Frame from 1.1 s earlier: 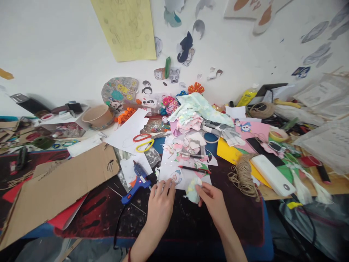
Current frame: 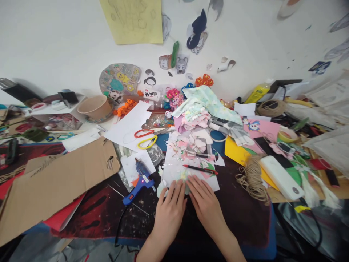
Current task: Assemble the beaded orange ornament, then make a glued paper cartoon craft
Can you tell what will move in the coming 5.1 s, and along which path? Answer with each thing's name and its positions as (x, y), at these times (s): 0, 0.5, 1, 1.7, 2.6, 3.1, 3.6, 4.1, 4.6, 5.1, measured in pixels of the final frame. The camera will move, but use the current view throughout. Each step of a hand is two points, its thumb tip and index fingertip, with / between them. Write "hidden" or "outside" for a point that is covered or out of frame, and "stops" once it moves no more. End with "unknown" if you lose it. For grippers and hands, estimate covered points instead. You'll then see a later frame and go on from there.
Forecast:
cartoon drawing paper cutout: (171, 175) hidden hidden (198, 143) (189, 152) (186, 155) (190, 166) (187, 157) (189, 155) (191, 162)
small pale green fabric piece: (184, 178) (190, 183) (188, 188) (182, 152) (200, 154) (182, 143) (192, 161) hidden hidden hidden
left hand: (185, 197)/(187, 184) (188, 194)/(188, 182) (179, 190)/(186, 185) (179, 156)/(181, 158) (198, 154)/(197, 154) (180, 143)/(180, 138) (184, 166)/(193, 163) (178, 176)/(194, 168) (181, 170)/(199, 161) (174, 156)/(182, 143)
right hand: (194, 194)/(185, 180) (207, 194)/(202, 179) (215, 195)/(208, 184) (209, 146)/(207, 154) (195, 154)/(190, 158) (192, 154)/(190, 159) (192, 159)/(191, 162) (192, 153)/(192, 155) (199, 152)/(197, 154) (194, 156)/(195, 160)

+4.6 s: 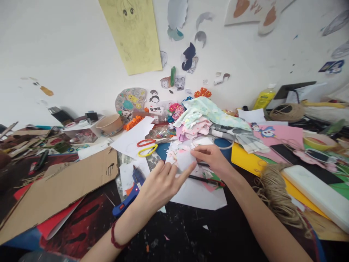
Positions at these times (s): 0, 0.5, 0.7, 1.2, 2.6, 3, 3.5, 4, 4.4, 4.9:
cartoon drawing paper cutout: (186, 160) (189, 170) (191, 175) (191, 179) (180, 166) hidden hidden hidden hidden (188, 144)
small pale green fabric piece: hidden hidden (191, 160) (190, 167) (186, 175) (184, 176) (184, 180) (182, 176) (185, 162) hidden
left hand: (172, 172)/(191, 162) (163, 155)/(171, 142) (178, 164)/(192, 155) (182, 169)/(188, 166) (178, 173)/(174, 180) (178, 169)/(174, 171) (180, 167)/(179, 168) (178, 164)/(176, 165) (181, 157)/(175, 159) (187, 155)/(189, 152)
right hand: (191, 152)/(191, 157) (187, 158)/(190, 164) (188, 160)/(193, 169) (187, 166)/(195, 172) (186, 160)/(189, 168) (186, 162)/(189, 171) (185, 164)/(192, 174) (186, 174)/(180, 164) (189, 157)/(184, 149) (190, 157)/(184, 146)

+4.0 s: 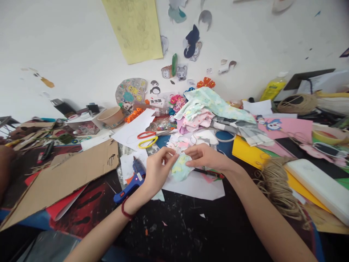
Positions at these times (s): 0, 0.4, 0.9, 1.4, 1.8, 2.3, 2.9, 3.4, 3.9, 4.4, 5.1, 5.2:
cartoon drawing paper cutout: hidden hidden (187, 134) (185, 139) (181, 146) (183, 152) (182, 148) (183, 149) (182, 149) (187, 180) (191, 185) (190, 185)
small pale green fabric piece: (181, 167) (184, 153) hidden hidden hidden hidden hidden hidden hidden (189, 195) (194, 200) (193, 200)
left hand: (177, 155)/(175, 156) (180, 148)/(174, 150) (185, 145)/(188, 142) (178, 140)/(175, 132) (179, 143)/(178, 144) (183, 149)/(180, 148) (179, 145)/(177, 146) (183, 147)/(177, 154) (176, 141)/(178, 148) (185, 170)/(182, 170) (184, 182)/(185, 180) (185, 182)/(184, 178)
right hand: (185, 165)/(179, 156) (188, 148)/(184, 140) (188, 147)/(182, 137) (192, 140)/(190, 143) (185, 148)/(189, 152) (189, 149)/(190, 151) (187, 149)/(192, 153) (186, 147)/(200, 154) (187, 148)/(197, 157) (192, 177)/(195, 178) (199, 184)/(199, 176) (200, 187)/(198, 180)

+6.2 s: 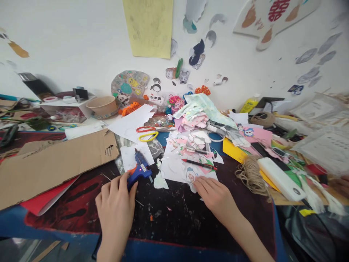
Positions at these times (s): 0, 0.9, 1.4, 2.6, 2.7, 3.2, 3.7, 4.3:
blue hot glue gun: (140, 170) (141, 174) (141, 178) (127, 188) (128, 188) (132, 192) (120, 173) (129, 168)
cartoon drawing paper cutout: (191, 174) (191, 174) (191, 174) (192, 174) (192, 173) (195, 165) (158, 159) (151, 173)
left hand: (135, 181)/(127, 172) (132, 183)/(131, 170) (130, 189)/(132, 175) (124, 203)/(125, 189) (126, 203)/(126, 189) (133, 204)/(132, 193) (134, 182)/(123, 179) (138, 181)/(127, 173)
right hand: (199, 185)/(195, 183) (194, 184)/(190, 179) (159, 172)/(157, 179) (197, 182)/(196, 182) (198, 182)/(196, 182) (205, 171)/(206, 169) (165, 168)/(167, 166) (164, 174)/(165, 172)

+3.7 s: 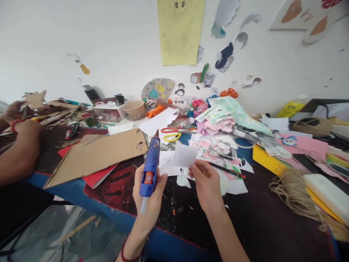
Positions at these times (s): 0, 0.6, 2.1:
blue hot glue gun: (151, 164) (159, 163) (186, 176)
cartoon drawing paper cutout: (185, 156) (179, 167) (192, 141)
left hand: (163, 173)/(154, 169) (168, 172)/(159, 164) (177, 174)/(180, 174)
right hand: (192, 164)/(193, 163) (192, 169)/(192, 168) (205, 143)/(202, 145)

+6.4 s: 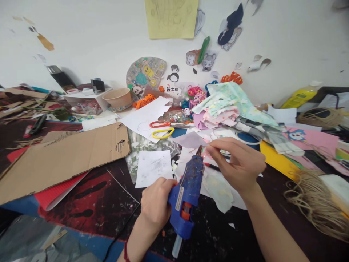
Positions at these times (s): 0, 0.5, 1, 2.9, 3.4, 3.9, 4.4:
blue hot glue gun: (188, 192) (189, 193) (189, 193) (182, 190) (181, 190) (179, 189) (177, 190)
cartoon drawing paper cutout: (191, 141) (192, 141) (196, 139) (205, 134) (204, 134) (202, 135) (200, 138)
left hand: (165, 188)/(175, 186) (164, 190)/(174, 186) (164, 189)/(174, 187) (160, 189)/(168, 187) unknown
right hand: (209, 146)/(208, 151) (211, 145)/(210, 151) (213, 144)/(214, 150) (223, 143)/(222, 147) (223, 144)/(222, 148) (220, 145)/(220, 150) (217, 147)/(218, 152)

